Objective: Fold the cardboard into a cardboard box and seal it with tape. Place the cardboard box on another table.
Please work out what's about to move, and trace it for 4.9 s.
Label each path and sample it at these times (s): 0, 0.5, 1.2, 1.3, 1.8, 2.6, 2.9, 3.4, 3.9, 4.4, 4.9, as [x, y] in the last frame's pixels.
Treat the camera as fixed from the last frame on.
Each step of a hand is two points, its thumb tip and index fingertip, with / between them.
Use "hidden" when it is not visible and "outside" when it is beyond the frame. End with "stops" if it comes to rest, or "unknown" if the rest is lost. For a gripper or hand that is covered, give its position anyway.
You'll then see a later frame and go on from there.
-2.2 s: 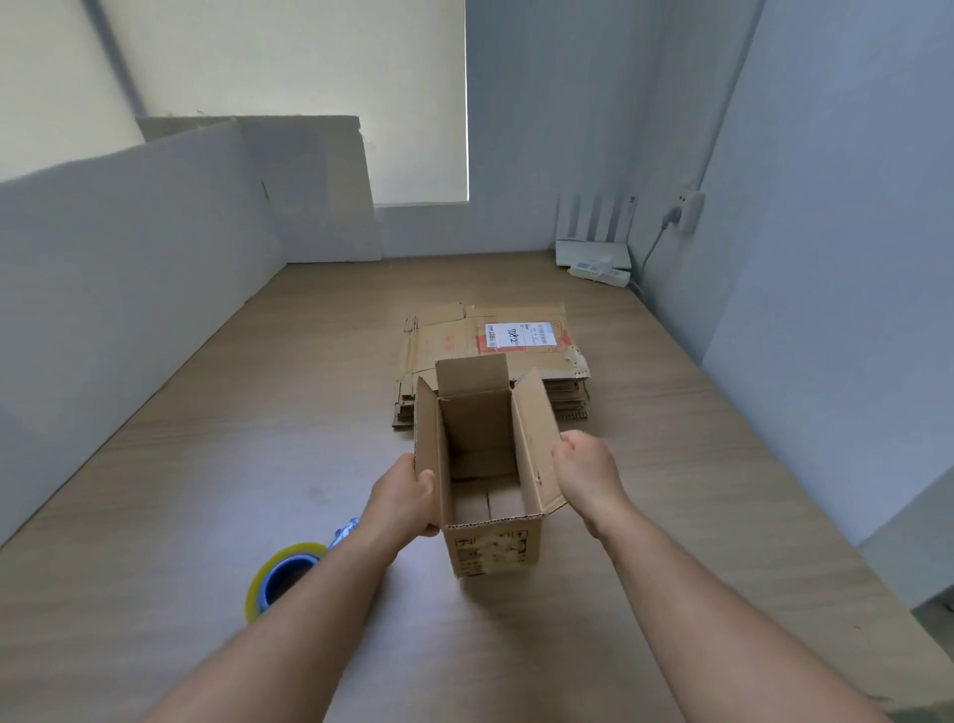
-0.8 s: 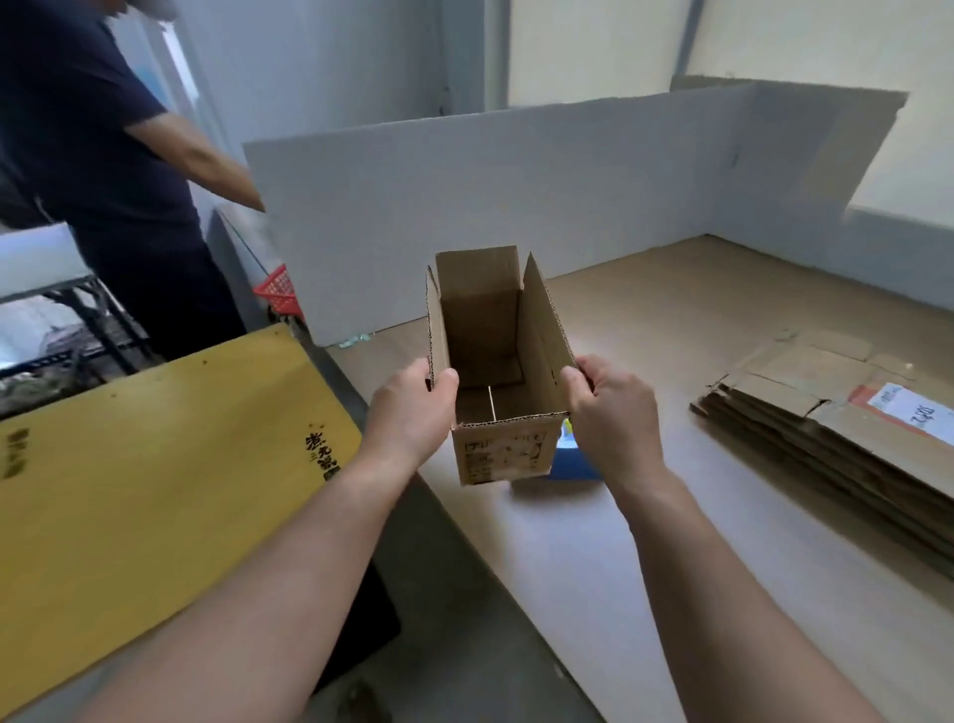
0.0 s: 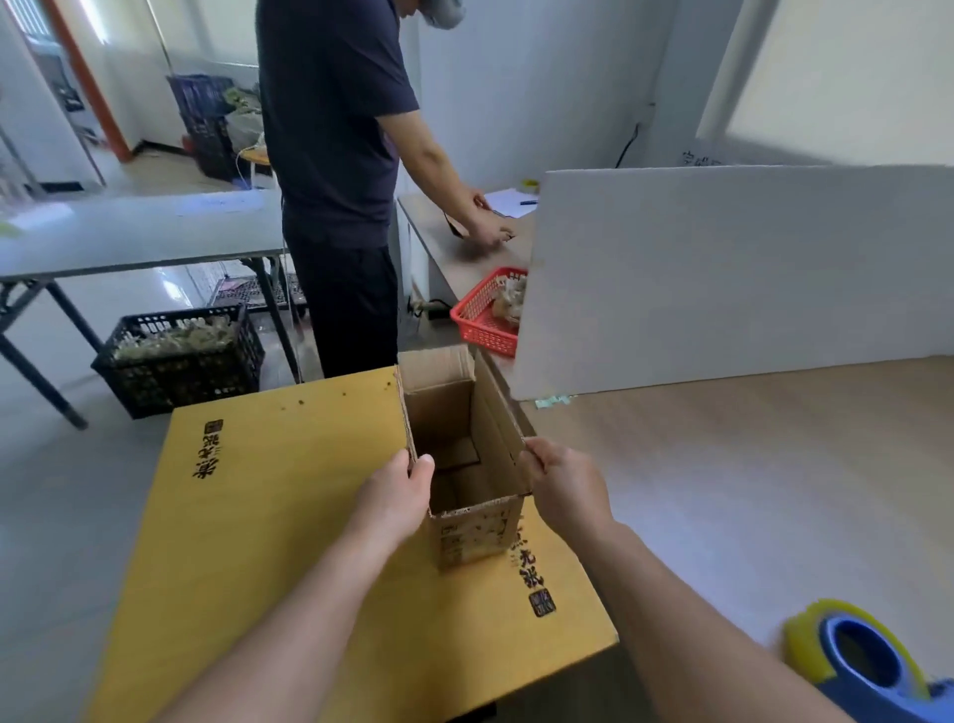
small open cardboard box with black print: [464, 456] [447, 369] [471, 328] [468, 328] [465, 326] hidden hidden hidden hidden hidden hidden
left hand: [421, 449]/[411, 452] [410, 371]/[412, 388] [446, 325]/[427, 332] [446, 325]/[420, 321] [510, 395]/[496, 372] outside outside outside outside outside outside
right hand: [526, 446]/[520, 467] [501, 359]/[506, 369] [517, 329]/[522, 340] [521, 332]/[525, 347] [568, 407]/[569, 410] outside outside outside outside outside unknown

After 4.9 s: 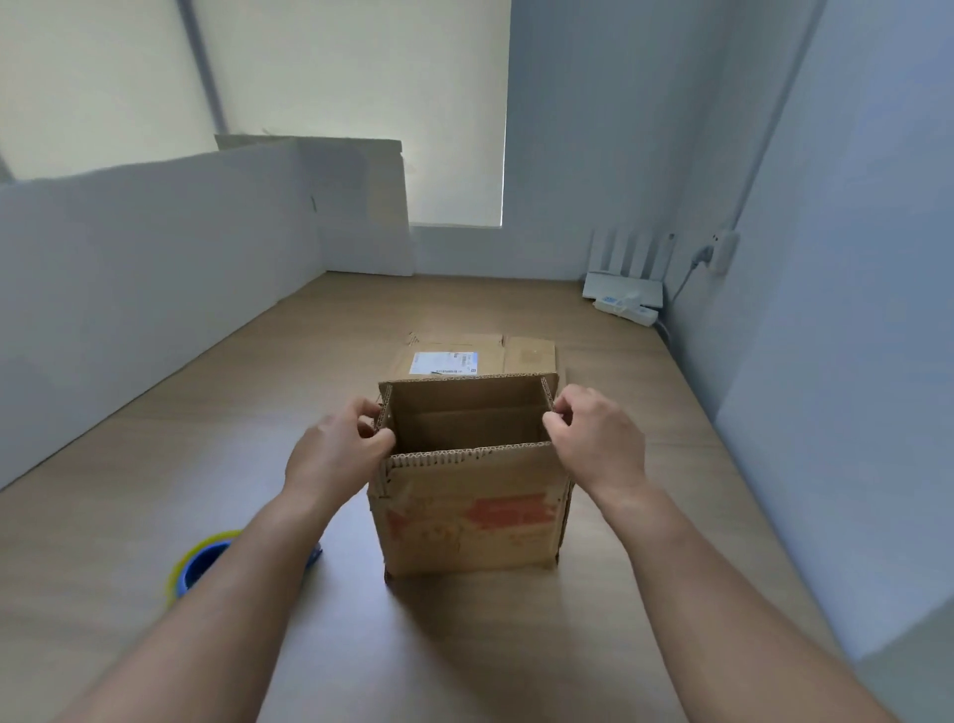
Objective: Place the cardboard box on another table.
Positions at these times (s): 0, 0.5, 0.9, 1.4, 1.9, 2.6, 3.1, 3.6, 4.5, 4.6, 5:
cardboard box with red print and white label: [471, 477] [469, 479] [467, 473] [456, 474] [461, 501] [457, 504] [453, 508] [466, 516] [453, 493] stops
blue tape dispenser with yellowish tape roll: [216, 566] [216, 566] [216, 566] [216, 566] [216, 566] [245, 564] [261, 545] [424, 467] [408, 440] [375, 446] [390, 459]
left hand: [387, 426]/[385, 414] [420, 445]/[402, 459] [406, 436]/[394, 393] [388, 423]/[390, 401] [396, 469]/[406, 443] [304, 514]/[256, 513] [285, 543]/[261, 540] [422, 489]/[425, 457] [434, 426]/[409, 439] [422, 432]/[382, 444] [439, 447]/[401, 443]
right hand: [553, 406]/[555, 416] [514, 424]/[567, 373] [533, 423]/[533, 412] [529, 432]/[529, 415] [536, 491]/[530, 464] [526, 483]/[527, 459] [524, 486]/[527, 461] [520, 487]/[526, 458] [513, 446]/[509, 466] [536, 457]/[532, 473] [557, 484]/[551, 500]

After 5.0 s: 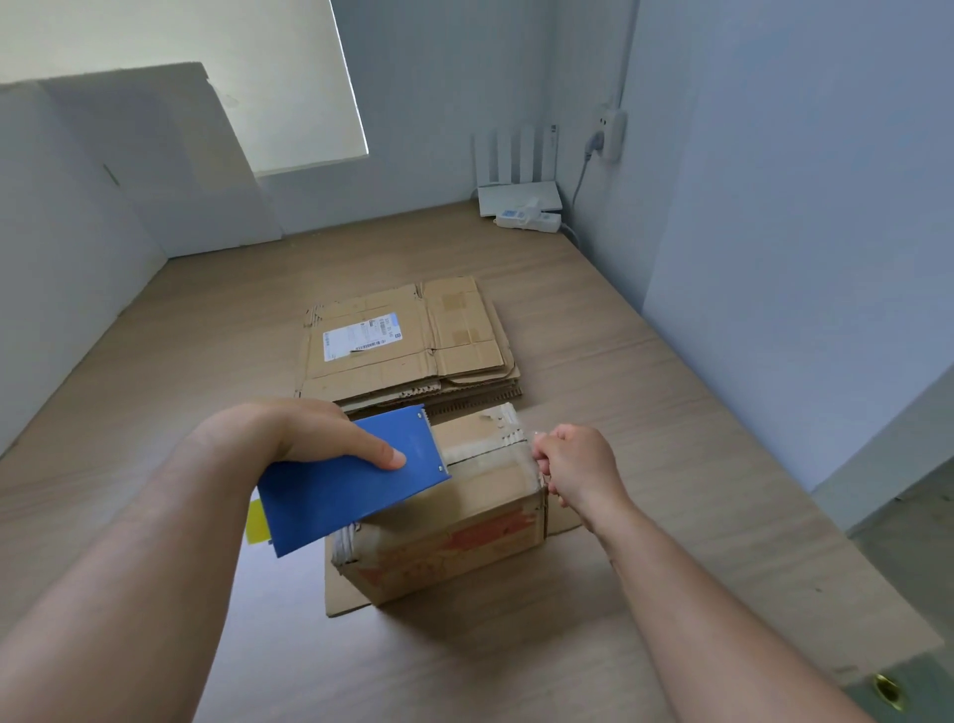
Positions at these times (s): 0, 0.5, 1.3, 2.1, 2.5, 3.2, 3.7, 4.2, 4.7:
cardboard box with red print and white label: [450, 510] [450, 510] [422, 514] [390, 503] [392, 504] [408, 503] [430, 496] stops
blue tape dispenser with yellowish tape roll: [346, 482] [357, 482] [356, 481] [212, 541] [227, 539] [240, 567] stops
left hand: [405, 457]/[355, 465] [417, 455]/[365, 469] [405, 468]/[361, 471] [206, 538]/[209, 553] [240, 520]/[216, 521] [266, 511]/[241, 484] [356, 458]/[334, 499] [355, 466]/[335, 500] [367, 459]/[339, 503]
right hand: [538, 442]/[538, 462] [535, 435]/[543, 460] [521, 428]/[523, 460] [513, 428]/[518, 457] [513, 425]/[516, 456] [514, 428]/[515, 454] [497, 420]/[512, 445] [469, 431]/[514, 434] [471, 422]/[514, 432]

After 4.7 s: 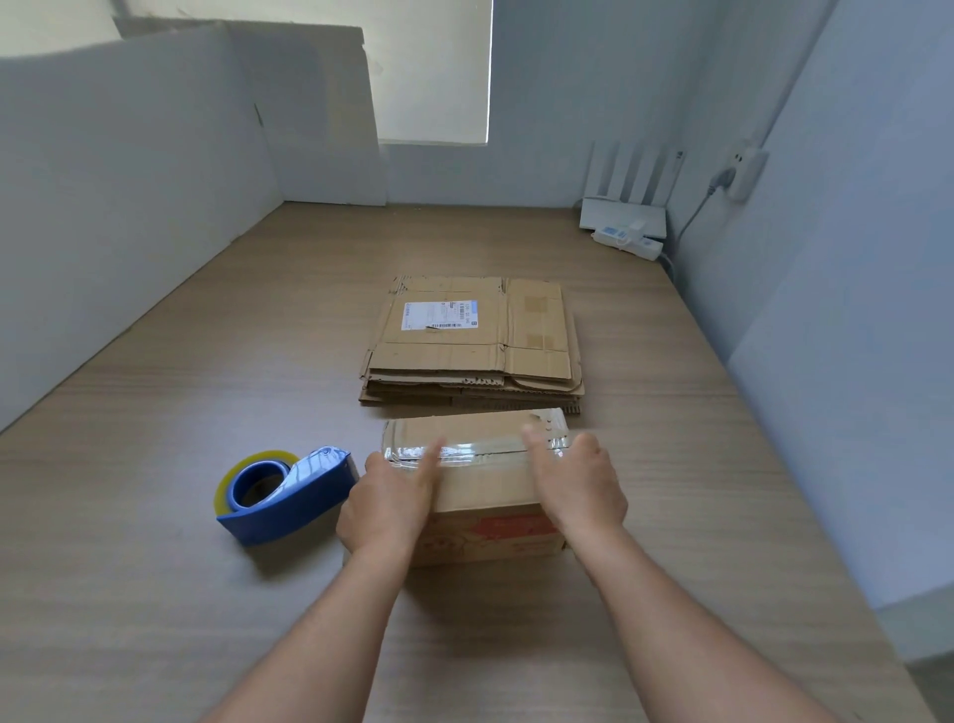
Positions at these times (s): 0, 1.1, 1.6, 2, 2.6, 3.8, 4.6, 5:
blue tape dispenser with yellowish tape roll: [285, 496] [285, 496] [285, 496] [290, 487] [333, 482] [442, 526] [285, 537] [310, 526]
left hand: [425, 432]/[387, 465] [489, 548]/[429, 461] [444, 518]/[416, 444] [322, 492]/[292, 477] [344, 506]/[324, 493] [434, 584]/[452, 525] [328, 533]/[294, 538] [358, 522]/[318, 525]
right hand: [532, 426]/[569, 448] [466, 458]/[491, 403] [493, 541]/[488, 485] [490, 539]/[483, 486] [498, 539]/[519, 460] [509, 503]/[512, 494] [567, 516]/[556, 532] [570, 530]/[561, 538]

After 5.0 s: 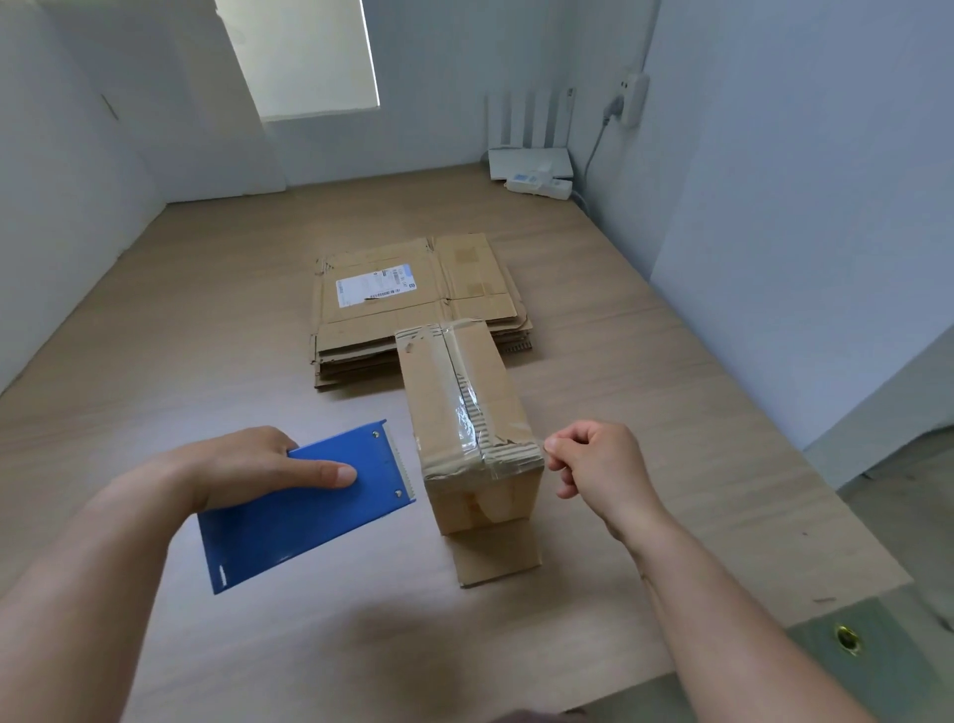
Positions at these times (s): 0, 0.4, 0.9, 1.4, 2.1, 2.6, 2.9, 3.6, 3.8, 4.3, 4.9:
blue tape dispenser with yellowish tape roll: [304, 505] [331, 511] [303, 514] [336, 513] [297, 544] [289, 555] stops
left hand: [357, 479]/[311, 504] [379, 489]/[341, 512] [342, 493]/[321, 519] [390, 471]/[336, 486] [334, 528]/[300, 528] [455, 439]/[418, 450] [418, 441]/[439, 460] [429, 472]/[427, 455] [412, 474]/[418, 471] [424, 467]/[398, 410] [412, 473]/[429, 427]
right hand: [552, 446]/[546, 453] [547, 446]/[571, 423] [526, 438]/[537, 460] [522, 437]/[533, 462] [516, 433]/[528, 456] [466, 437]/[526, 435] [518, 420]/[547, 452] [525, 457]/[546, 472] [525, 468]/[524, 469] [514, 445]/[513, 408] [530, 448]/[517, 423]

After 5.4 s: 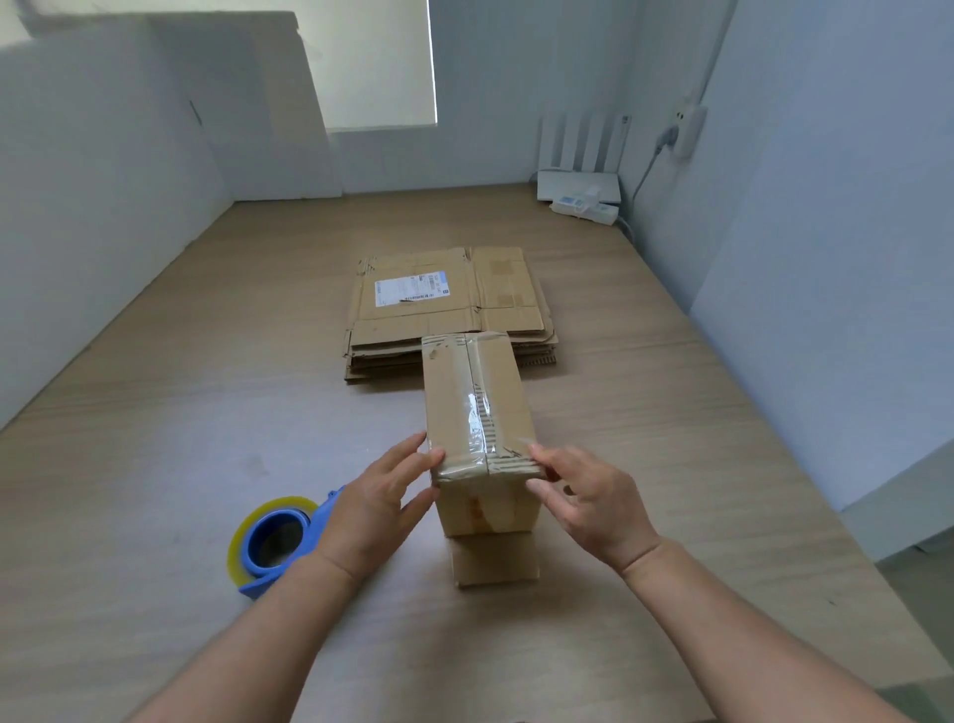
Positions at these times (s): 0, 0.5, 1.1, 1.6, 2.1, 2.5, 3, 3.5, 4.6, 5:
cardboard box with red print and white label: [480, 432] [510, 442] [558, 471] [501, 426] [473, 424] stops
blue tape dispenser with yellowish tape roll: [288, 543] [288, 543] [288, 543] [288, 543] [288, 543] [304, 533] [350, 475] [397, 471] [308, 466] [320, 465]
left hand: [433, 491]/[441, 447] [443, 402]/[389, 356] [518, 468]/[487, 460] [484, 440]/[451, 456] [456, 441]/[432, 459] [354, 537]/[301, 532] [360, 499]/[350, 463] [398, 515]/[400, 458] [349, 460]/[320, 473] [366, 453]/[328, 470]
right hand: [530, 479]/[528, 444] [544, 446]/[567, 394] [630, 390]/[674, 383] [521, 469]/[515, 416] [504, 465]/[489, 424] [503, 463]/[488, 419] [506, 465]/[494, 420] [469, 436]/[464, 391] [554, 426]/[563, 447] [541, 441]/[551, 459]

